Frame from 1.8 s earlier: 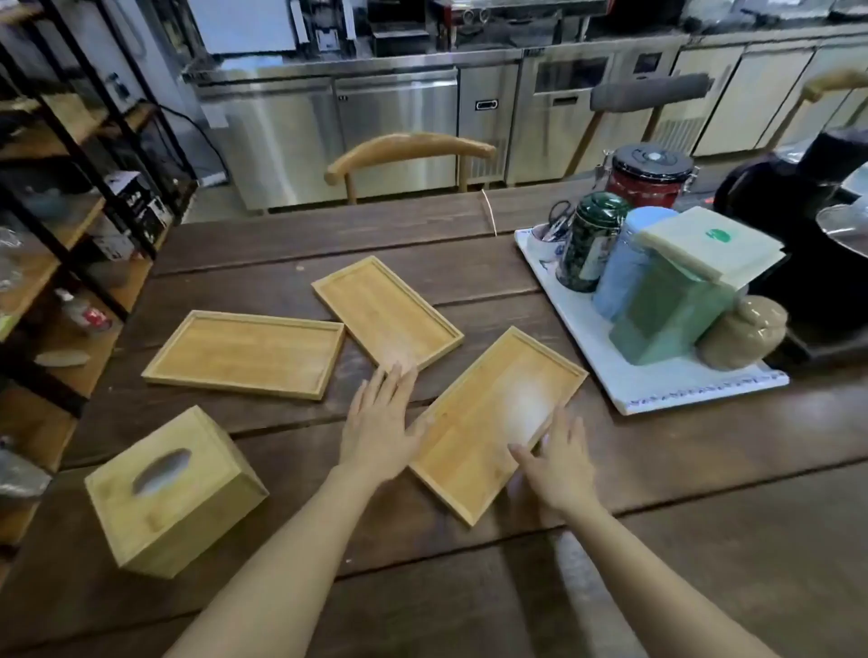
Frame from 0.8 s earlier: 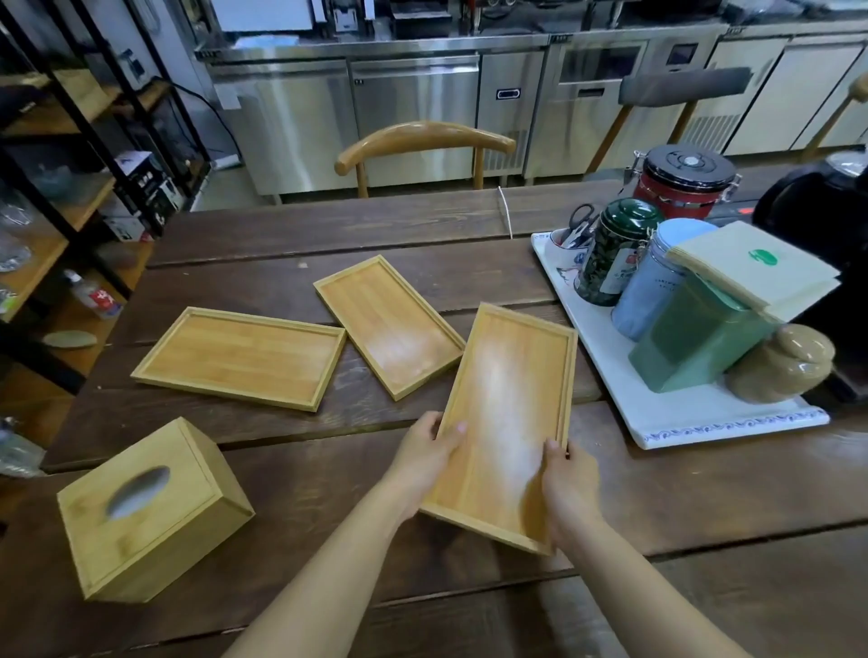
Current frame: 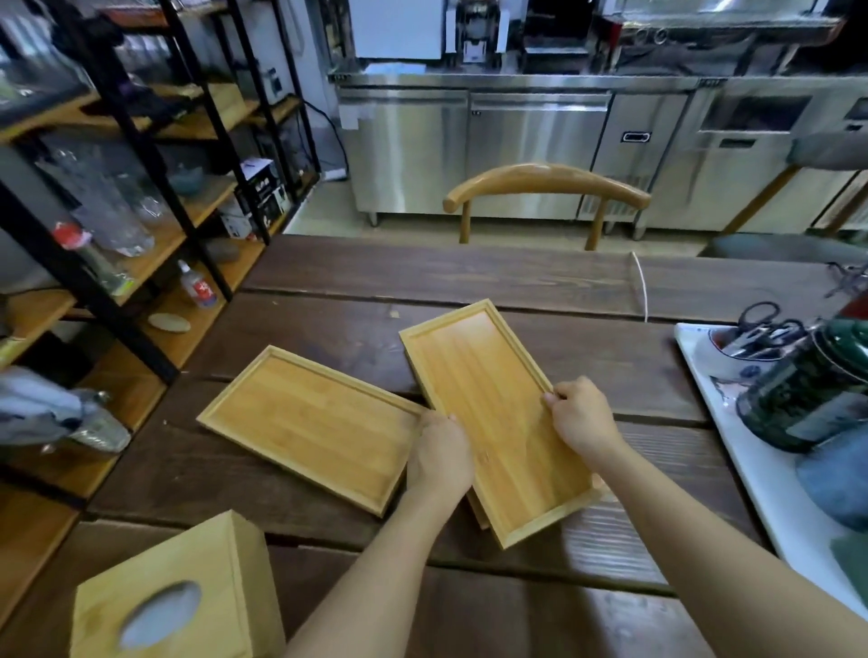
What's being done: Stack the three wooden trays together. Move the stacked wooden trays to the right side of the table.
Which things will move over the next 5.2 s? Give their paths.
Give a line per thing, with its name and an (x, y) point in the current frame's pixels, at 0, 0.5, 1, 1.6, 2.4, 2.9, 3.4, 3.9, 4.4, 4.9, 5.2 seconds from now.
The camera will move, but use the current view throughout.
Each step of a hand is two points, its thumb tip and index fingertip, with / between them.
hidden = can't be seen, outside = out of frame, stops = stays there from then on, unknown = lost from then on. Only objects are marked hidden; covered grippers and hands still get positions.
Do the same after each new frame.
rectangular wooden tray: (495, 414) (491, 419) (498, 416) (498, 416) (498, 416) (498, 416) (527, 429) (679, 489) (706, 499) stops
rectangular wooden tray: (315, 426) (315, 426) (313, 427) (322, 404) (501, 408) (495, 407) (526, 417) (682, 476) (711, 487) (717, 500) (714, 497)
left hand: (447, 410)/(439, 424) (442, 403)/(429, 412) (336, 432)/(315, 447) (288, 426)/(283, 431) (466, 411)/(462, 431) (456, 416)/(427, 407) (494, 439)/(461, 403) (631, 493)/(591, 441) (653, 502)/(613, 447) (660, 499)/(615, 444) (655, 494)/(617, 444)
right hand: (550, 390)/(553, 417) (541, 391)/(543, 394) (362, 420)/(382, 389) (384, 376)/(390, 397) (559, 390)/(564, 413) (535, 398)/(551, 420) (567, 417)/(560, 414) (726, 498)/(715, 504) (762, 502)/(756, 522) (775, 521)/(773, 550) (766, 514)/(761, 536)

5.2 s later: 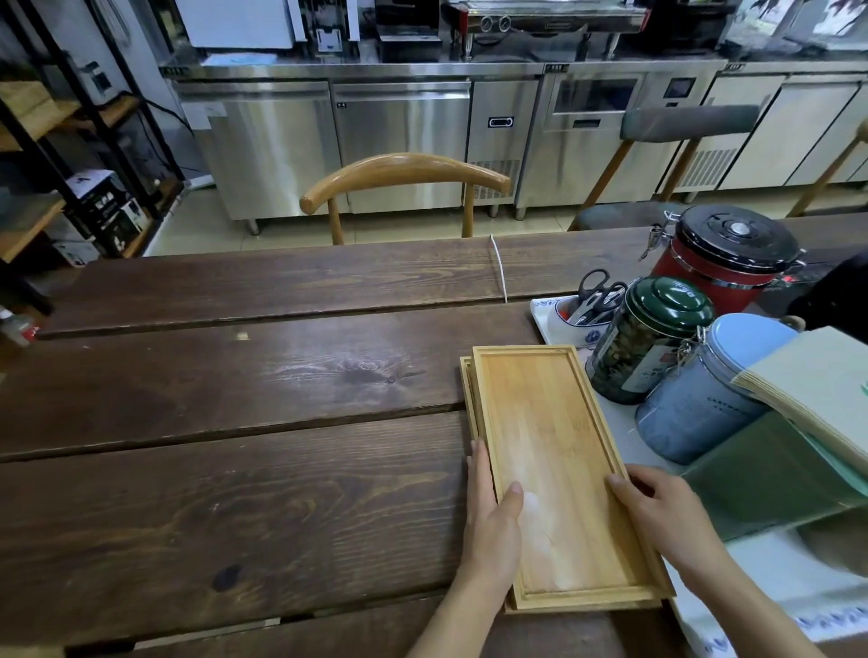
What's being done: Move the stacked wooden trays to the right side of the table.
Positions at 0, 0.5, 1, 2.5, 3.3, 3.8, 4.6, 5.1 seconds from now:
rectangular wooden tray: (560, 469) (547, 465) (549, 465) (539, 452) (529, 446) (527, 443) (526, 438) (527, 435)
left hand: (514, 477)/(477, 434) (507, 481)/(472, 435) (498, 413)/(464, 380) (518, 497)/(484, 448) (538, 606)/(537, 601) (526, 602)/(529, 591) (520, 597)/(512, 573) (525, 603)/(521, 554)
right hand: (608, 473)/(607, 493) (598, 463)/(586, 439) (573, 406)/(563, 384) (607, 495)/(594, 467) (626, 596)/(649, 582) (628, 584)/(643, 578) (634, 577)/(642, 572) (627, 591)/(625, 548)

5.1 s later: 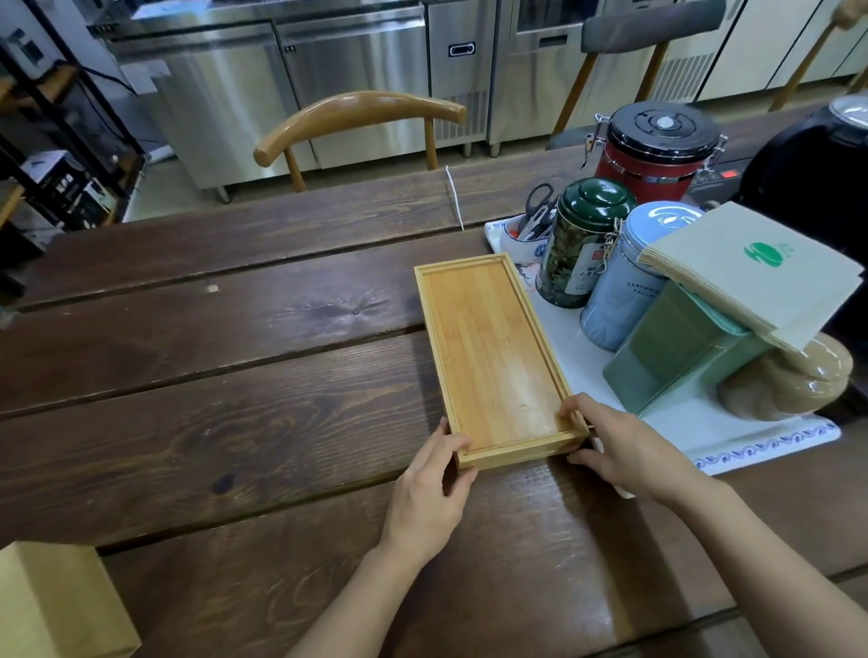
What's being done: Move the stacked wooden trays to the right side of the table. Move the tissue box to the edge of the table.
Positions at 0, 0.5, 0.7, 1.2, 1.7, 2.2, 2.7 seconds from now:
rectangular wooden tray: (494, 354) (498, 328) (498, 328) (498, 328) (498, 328) hidden hidden
wooden tissue box: (57, 604) (57, 604) (57, 604) (141, 560) (134, 585) outside outside
left hand: (477, 472)/(472, 436) (291, 493)/(271, 441) (78, 571)/(43, 525) outside outside outside outside
right hand: (563, 454)/(560, 420) (411, 445)/(419, 368) (236, 503)/(252, 416) outside/(29, 536) outside/(18, 593) outside outside

